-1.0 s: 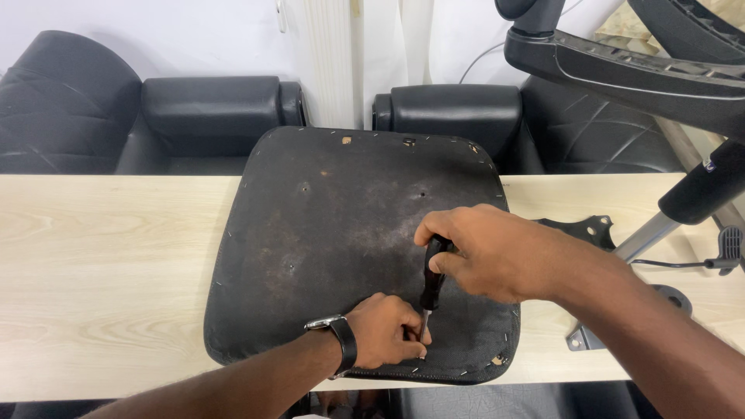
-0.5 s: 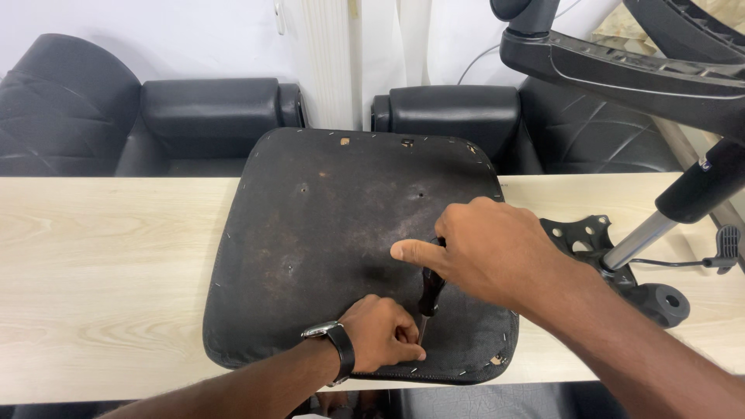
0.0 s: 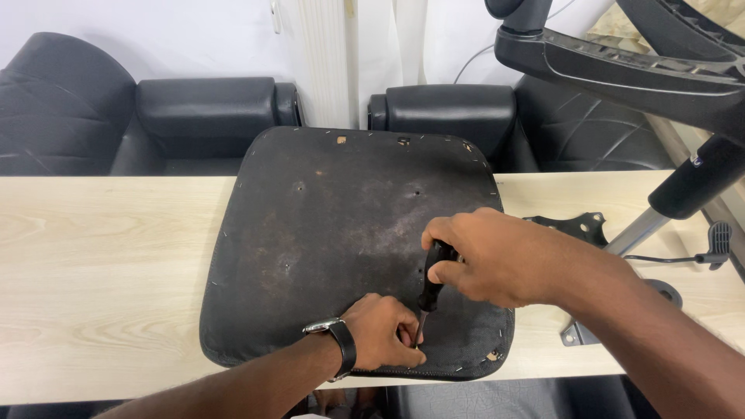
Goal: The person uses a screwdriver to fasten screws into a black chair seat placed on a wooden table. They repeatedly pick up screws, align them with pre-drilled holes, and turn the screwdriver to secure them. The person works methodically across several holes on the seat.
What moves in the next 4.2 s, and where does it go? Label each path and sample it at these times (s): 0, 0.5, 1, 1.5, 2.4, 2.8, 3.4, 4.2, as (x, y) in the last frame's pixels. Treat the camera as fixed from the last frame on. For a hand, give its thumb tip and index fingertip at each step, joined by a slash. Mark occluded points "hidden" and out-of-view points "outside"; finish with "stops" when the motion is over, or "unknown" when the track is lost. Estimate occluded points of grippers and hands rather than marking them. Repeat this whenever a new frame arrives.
black-handled screwdriver: (430, 289) (426, 290) (432, 282) (420, 278) (430, 271) (430, 271) (427, 271) (423, 275)
right hand: (443, 274)/(450, 264) (426, 264)/(443, 263) (439, 258)/(433, 239) (413, 260)/(428, 250) (426, 243)/(438, 230) (427, 242)/(440, 229) (426, 243)/(435, 229) (416, 250)/(432, 235)

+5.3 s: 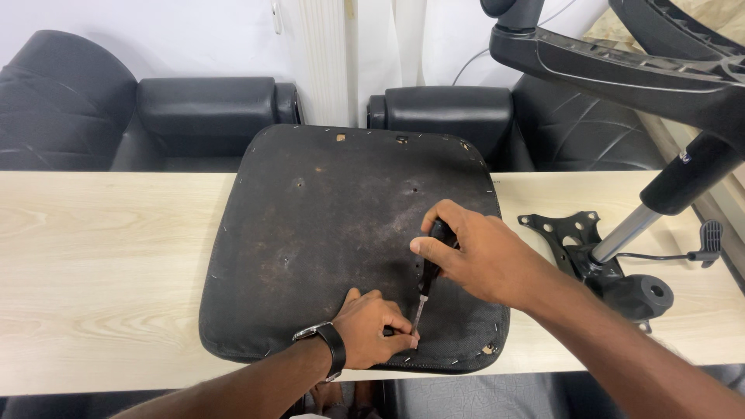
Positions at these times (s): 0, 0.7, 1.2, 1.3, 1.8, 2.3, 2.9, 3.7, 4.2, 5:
black-handled screwdriver: (427, 275) (421, 285) (429, 284) (430, 286) (422, 285) (424, 283) (439, 290) (435, 287) (429, 279) (431, 274)
left hand: (415, 345)/(411, 349) (398, 371)/(410, 316) (399, 370)/(408, 314) (400, 368)/(408, 314) (398, 368)/(408, 312) (400, 370)/(406, 314) (398, 371)/(406, 316) (396, 371)/(405, 315) (396, 370)/(406, 314) (410, 349)/(407, 343)
right hand: (411, 246)/(433, 245) (417, 275)/(421, 255) (402, 257)/(428, 263) (408, 259)/(416, 258) (408, 270)/(417, 267) (414, 273)/(416, 256) (422, 273)/(452, 273) (428, 258)/(448, 265) (433, 261)/(436, 247) (427, 241)/(442, 215)

